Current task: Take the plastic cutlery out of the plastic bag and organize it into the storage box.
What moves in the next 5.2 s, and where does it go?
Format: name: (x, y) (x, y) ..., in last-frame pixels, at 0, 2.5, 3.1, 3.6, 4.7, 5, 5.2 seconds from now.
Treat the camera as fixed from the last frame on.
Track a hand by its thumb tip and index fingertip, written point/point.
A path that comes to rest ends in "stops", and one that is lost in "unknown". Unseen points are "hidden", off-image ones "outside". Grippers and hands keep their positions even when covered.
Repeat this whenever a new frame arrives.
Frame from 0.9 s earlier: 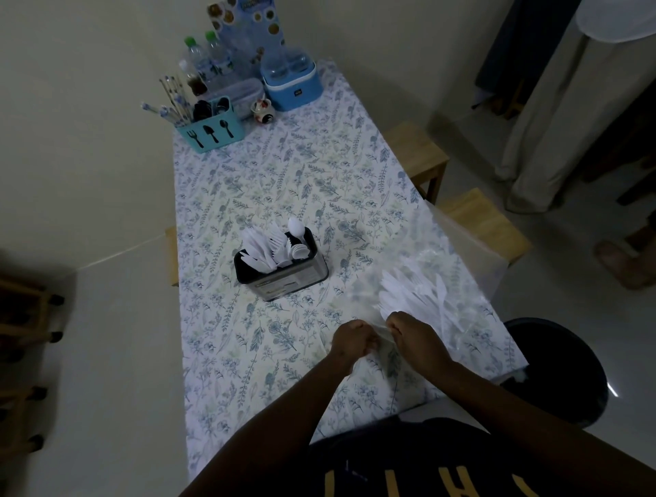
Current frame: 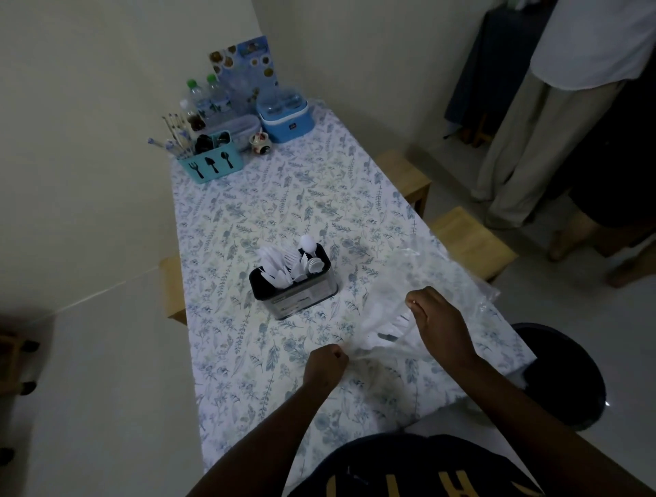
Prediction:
pile of white plastic cutlery: (392, 316) (390, 299) (364, 354) (330, 362) (317, 360) stops
left hand: (343, 355)/(345, 363) (403, 332)/(399, 326) (376, 357)/(374, 335) (325, 367)/(341, 373) (298, 384)/(318, 346) (290, 382)/(313, 348) (285, 384)/(309, 348)
right hand: (414, 302)/(410, 308) (420, 314)/(412, 312) (420, 321)/(412, 318) (406, 332)/(401, 333) (393, 366)/(385, 362) (390, 377)/(383, 371) (383, 373)/(376, 365)

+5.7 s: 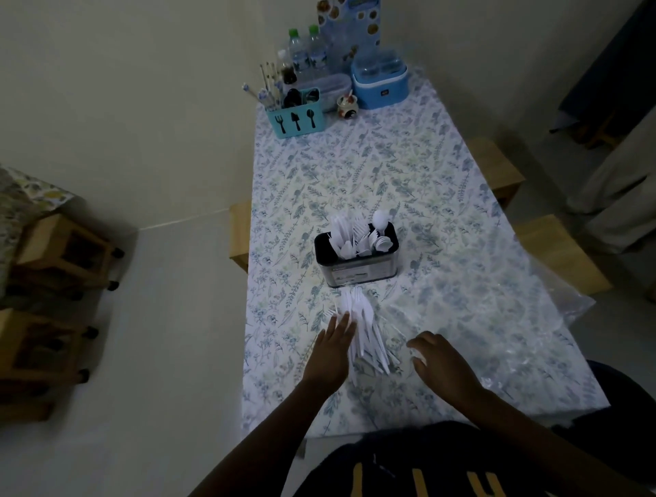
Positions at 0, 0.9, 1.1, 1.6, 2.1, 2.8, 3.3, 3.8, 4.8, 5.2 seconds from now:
pile of white plastic cutlery: (365, 328) (357, 329) (356, 329) (349, 323) (348, 325) (352, 329) (351, 325) (353, 325) (352, 329) (357, 323)
bunch of white plastic spoons: hidden (331, 331) (330, 327) (326, 328) (327, 328) (328, 334) (326, 332) (327, 330) (329, 339) (324, 346)
left hand: (335, 351)/(353, 315) (333, 335)/(333, 320) (333, 331)/(334, 319) (324, 327)/(326, 317) (323, 327)/(327, 317) (332, 334)/(332, 321) (327, 331)/(329, 319) (328, 328)/(329, 318) (307, 316)/(314, 325) (302, 324)/(308, 331)
right hand: (415, 362)/(408, 347) (382, 339)/(381, 337) (376, 337)/(378, 339) (355, 347)/(365, 343) (364, 345)/(371, 343) (371, 343)/(365, 323) (364, 341)/(366, 327) (369, 340)/(374, 333) (365, 329)/(363, 323) (368, 332)/(370, 320)

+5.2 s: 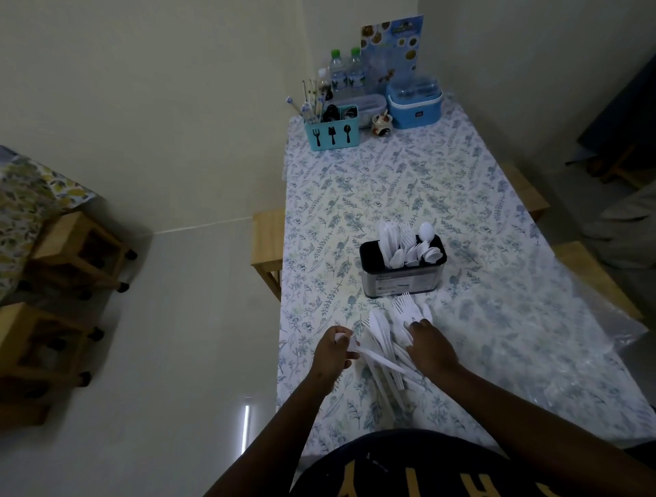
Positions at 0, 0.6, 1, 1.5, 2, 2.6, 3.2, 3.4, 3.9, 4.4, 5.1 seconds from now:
bunch of white plastic spoons: (370, 355) (377, 346) (374, 349) (340, 347) (334, 350) (349, 349) (361, 351) (370, 346) (368, 349) (358, 353) (370, 349)
left hand: (347, 331)/(353, 338) (356, 320)/(367, 333) (358, 335)/(362, 340) (316, 332)/(318, 328) (315, 332)/(312, 341) (332, 332)/(332, 327) (348, 319)/(351, 333) (340, 319)/(349, 328) (346, 324)/(349, 333) (341, 329)/(342, 332) (351, 320)/(356, 335)
right hand: (409, 344)/(411, 332) (399, 361)/(401, 359) (391, 352)/(398, 359) (393, 372)/(384, 350) (408, 364)/(402, 351) (406, 362)/(409, 362) (408, 340)/(409, 345) (391, 354)/(394, 358) (407, 352)/(405, 358) (414, 364)/(415, 367) (394, 360)/(397, 360)

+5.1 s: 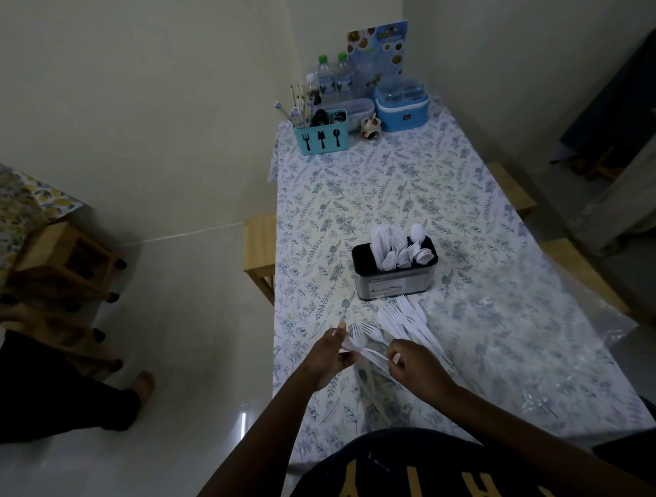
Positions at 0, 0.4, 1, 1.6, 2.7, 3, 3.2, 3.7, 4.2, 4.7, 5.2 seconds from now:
pile of white plastic cutlery: (406, 329) (406, 329) (406, 329) (397, 344) (391, 349) stops
bunch of white plastic spoons: (365, 353) (365, 360) (354, 351) (345, 351) (408, 258) (423, 243) stops
left hand: (345, 324)/(351, 338) (346, 343)/(350, 346) (334, 343)/(335, 340) (320, 332)/(322, 335) (401, 243)/(407, 247) (414, 242)/(428, 236) (414, 252)/(425, 256) (424, 267)/(430, 256) (384, 324)/(386, 315) (359, 343)/(362, 339) (354, 321)/(362, 327)
right hand: (389, 363)/(392, 362) (386, 369)/(382, 362) (396, 354)/(398, 346) (393, 393)/(390, 351) (425, 332)/(422, 339) (438, 333)/(434, 340) (441, 338)/(438, 343) (446, 350)/(444, 353) (433, 358)/(430, 355) (418, 360)/(427, 361) (397, 365)/(403, 371)

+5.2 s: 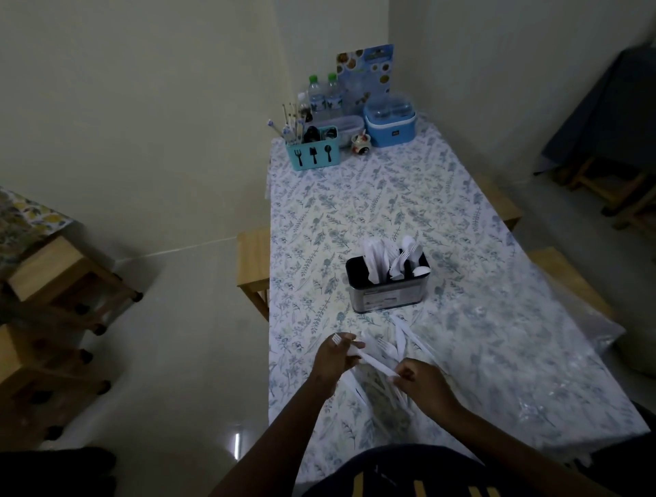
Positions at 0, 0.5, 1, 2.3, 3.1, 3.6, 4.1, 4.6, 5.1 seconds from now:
bunch of white plastic forks: (365, 357) (349, 371) (349, 372) (353, 375) (366, 373) (358, 375) (329, 377) (338, 378) (342, 385)
left hand: (350, 335)/(357, 340) (325, 344)/(335, 358) (324, 346)/(335, 359) (331, 356)/(338, 357) (348, 349)/(354, 353) (337, 355)/(343, 356) (305, 363)/(310, 363) (318, 356)/(323, 361) (324, 360)/(329, 366)
right hand: (394, 377)/(399, 383) (402, 383)/(406, 381) (397, 381)/(398, 386) (429, 382)/(424, 383) (404, 372)/(402, 379) (390, 375)/(394, 382) (392, 380)/(389, 371) (394, 378)/(394, 374) (407, 390)/(408, 382)

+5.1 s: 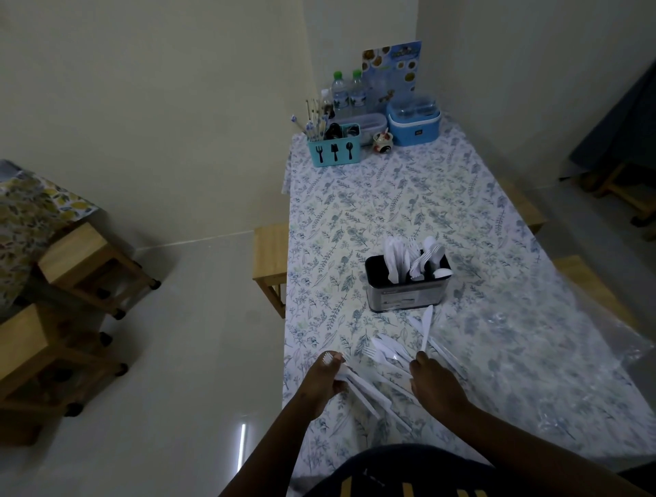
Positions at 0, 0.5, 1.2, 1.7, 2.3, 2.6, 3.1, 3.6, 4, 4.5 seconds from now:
bunch of white plastic forks: (357, 382) (360, 381) (362, 375) (325, 378) (336, 381) (358, 371) (375, 362) (397, 349) (414, 275) (427, 254)
left hand: (340, 356)/(345, 362) (340, 360)/(348, 369) (345, 354)/(350, 357) (304, 358)/(309, 363) (322, 347)/(326, 361) (344, 341)/(354, 351) (361, 333)/(367, 343) (391, 334)/(390, 333) (401, 264)/(404, 271) (423, 239)/(421, 249)
right hand: (422, 392)/(423, 384) (420, 390)/(418, 387) (391, 379)/(391, 387) (375, 399)/(385, 394) (375, 392)/(380, 394) (385, 390)/(386, 389) (377, 385)/(389, 382) (408, 376)/(412, 369) (434, 366)/(437, 356) (453, 365)/(456, 357)

